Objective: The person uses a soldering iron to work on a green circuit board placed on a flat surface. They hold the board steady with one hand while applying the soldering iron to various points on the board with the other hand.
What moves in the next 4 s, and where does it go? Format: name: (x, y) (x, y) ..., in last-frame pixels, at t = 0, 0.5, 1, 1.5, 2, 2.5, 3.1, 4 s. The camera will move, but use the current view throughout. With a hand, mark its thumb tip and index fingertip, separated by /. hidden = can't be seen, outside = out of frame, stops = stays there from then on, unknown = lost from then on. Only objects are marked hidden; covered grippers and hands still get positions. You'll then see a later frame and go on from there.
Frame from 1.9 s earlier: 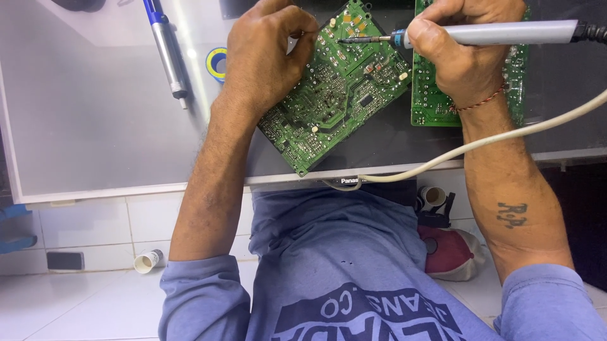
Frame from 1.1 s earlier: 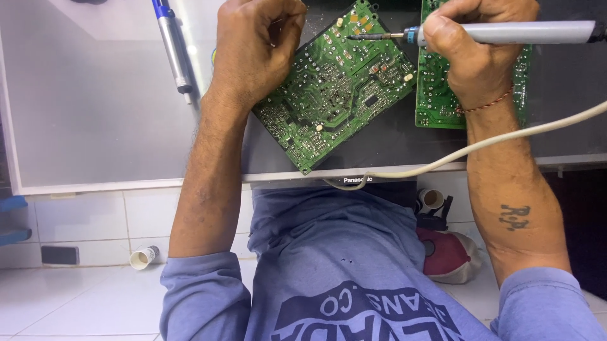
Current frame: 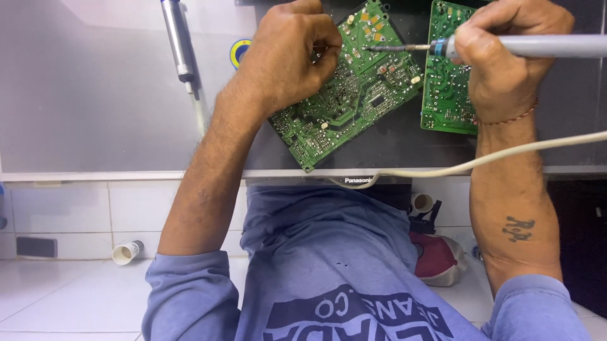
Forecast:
grey soldering iron: (512, 46) (502, 50) stops
thin piece of solder wire: (341, 49) (349, 53) (349, 55) (350, 54) stops
right hand: (461, 34)/(463, 34) (450, 41)/(448, 43) (449, 44)/(444, 45) stops

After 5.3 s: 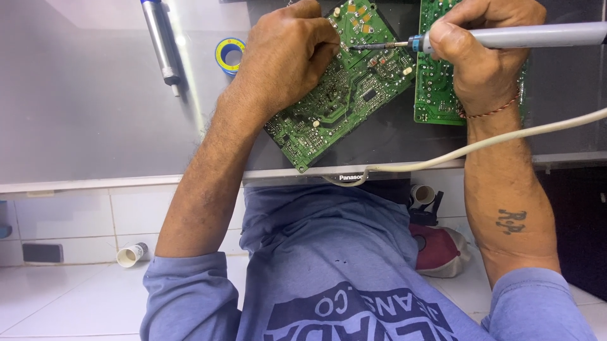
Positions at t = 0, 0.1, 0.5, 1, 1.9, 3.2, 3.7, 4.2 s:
thin piece of solder wire: (342, 46) (343, 47) (342, 46) (342, 46) (342, 46) (332, 33) hidden hidden
left hand: (325, 46)/(328, 53) (325, 45)/(326, 54) (324, 43)/(326, 53) (324, 44)/(325, 53) (324, 43)/(328, 51) (328, 30)/(324, 28) (319, 22)/(304, 33) (301, 7)/(290, 16)

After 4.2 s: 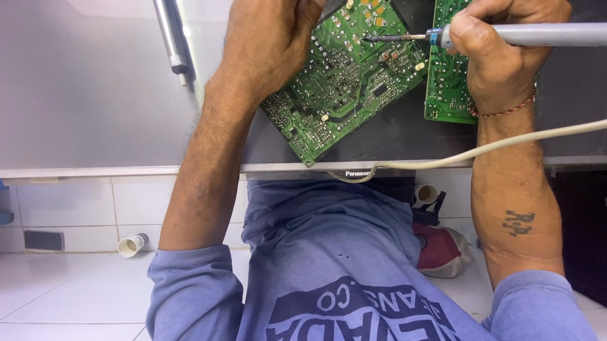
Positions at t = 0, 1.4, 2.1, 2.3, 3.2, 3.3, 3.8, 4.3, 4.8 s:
grey soldering iron: (507, 35) (506, 37) (502, 36) (502, 37) (514, 63) (508, 63) (504, 63) stops
left hand: outside/(302, 6) (335, 32)/(337, 32) (337, 32)/(337, 32) (335, 34)/(335, 34) (331, 42)/(337, 42) (334, 43)/(337, 43) (331, 44)/(335, 44) (331, 43)/(336, 47) (338, 41)/(337, 43)
right hand: (456, 21)/(451, 28) (453, 25)/(451, 27) (453, 26)/(449, 28) (452, 25)/(448, 29) (467, 42)/(474, 43) (462, 41)/(467, 43) (458, 46)/(462, 46) stops

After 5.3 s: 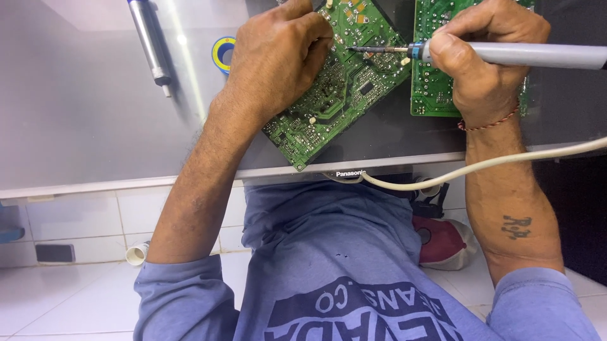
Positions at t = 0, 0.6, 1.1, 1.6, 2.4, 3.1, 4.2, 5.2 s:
left hand: (324, 36)/(321, 41) (327, 38)/(324, 43) (326, 39)/(326, 42) (321, 40)/(324, 43) (324, 39)/(325, 42) (324, 39)/(325, 43) (314, 47)/(319, 49) (320, 46)/(320, 56)

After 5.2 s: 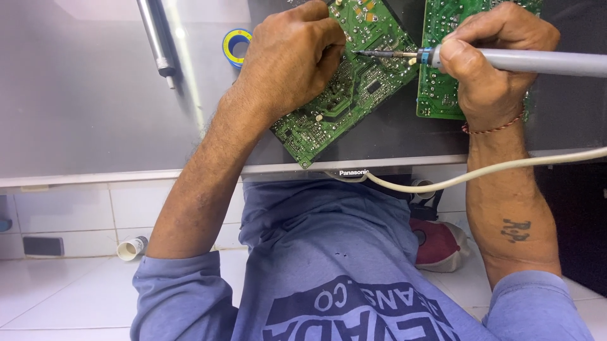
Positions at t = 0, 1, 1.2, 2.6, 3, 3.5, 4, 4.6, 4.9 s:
grey soldering iron: (498, 60) (498, 56) (498, 57) (500, 56) (497, 57) (503, 57) (501, 60) (515, 57) (517, 54)
green circuit board: (339, 77) (339, 77) (339, 77) (339, 77) (339, 77) (339, 77) (329, 75) (327, 68) (325, 65)
thin piece of solder wire: (347, 48) (347, 46) (348, 45) (345, 42) (275, 37) (272, 105) (268, 105) (255, 81) (230, 71)
left hand: (331, 42)/(331, 53) (328, 43)/(327, 53) (329, 42)/(328, 53) (324, 43)/(326, 49) (265, 41)/(261, 53) (263, 109)/(263, 104) (259, 111)/(259, 106) (245, 86)/(247, 85) (220, 77)/(220, 77)
right hand: (448, 43)/(453, 44) (450, 39)/(452, 41) (450, 37)/(451, 42) (451, 40)/(453, 41) (452, 39)/(455, 41) (457, 40)/(462, 41) (451, 42)/(456, 41) (468, 31)/(472, 32) (475, 29)/(478, 31)

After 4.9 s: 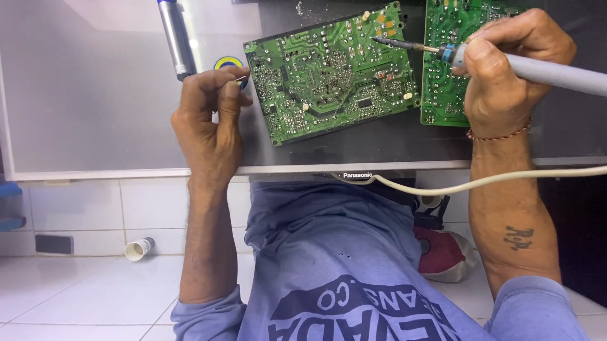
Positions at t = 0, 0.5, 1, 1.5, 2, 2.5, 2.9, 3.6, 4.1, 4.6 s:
grey soldering iron: (516, 66) (521, 82) (513, 97) (507, 100) (502, 100) (497, 99) stops
thin piece of solder wire: (241, 79) (243, 83) (350, 73) (352, 72) stops
left hand: (232, 83)/(232, 83) (236, 90)/(235, 82) (349, 68)/(336, 68) (348, 68)/(335, 71) (348, 66)/(338, 74) (347, 64)/(337, 73) (346, 66)/(336, 75) (349, 67)/(335, 77) stops
right hand: (475, 42)/(478, 45) (479, 60)/(486, 56) (474, 73)/(480, 71) (468, 77)/(476, 74) (463, 80)/(471, 78) (456, 80)/(463, 78) stops

